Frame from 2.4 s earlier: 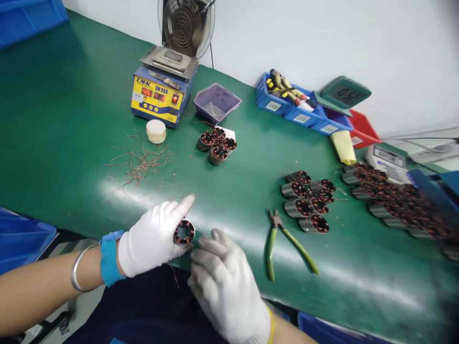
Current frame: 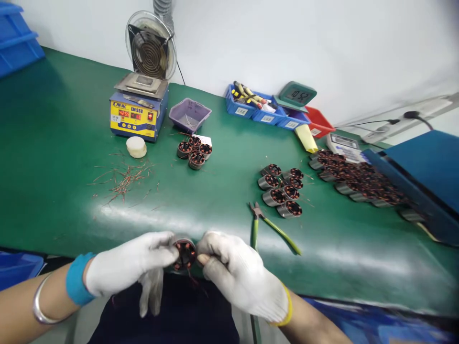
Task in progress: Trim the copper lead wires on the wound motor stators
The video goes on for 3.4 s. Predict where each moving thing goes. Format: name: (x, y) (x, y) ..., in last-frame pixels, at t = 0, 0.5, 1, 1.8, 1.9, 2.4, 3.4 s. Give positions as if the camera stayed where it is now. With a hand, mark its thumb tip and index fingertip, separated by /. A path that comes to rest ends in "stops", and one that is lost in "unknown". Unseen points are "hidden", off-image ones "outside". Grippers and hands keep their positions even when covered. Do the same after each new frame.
copper-wound motor stator: (184, 253) (178, 254) (176, 248) (180, 231) stops
left hand: (173, 248)/(187, 243) (185, 253)/(185, 247) (190, 249)/(176, 241) (169, 250)/(169, 217) (162, 243)/(171, 213) (180, 235)/(184, 227) (180, 237)/(185, 230)
right hand: (204, 256)/(206, 265) (196, 257)/(196, 261) (222, 246)/(221, 229) (187, 283)/(194, 240) (190, 278)/(199, 234) (195, 243)/(196, 248) (204, 237)/(200, 241)

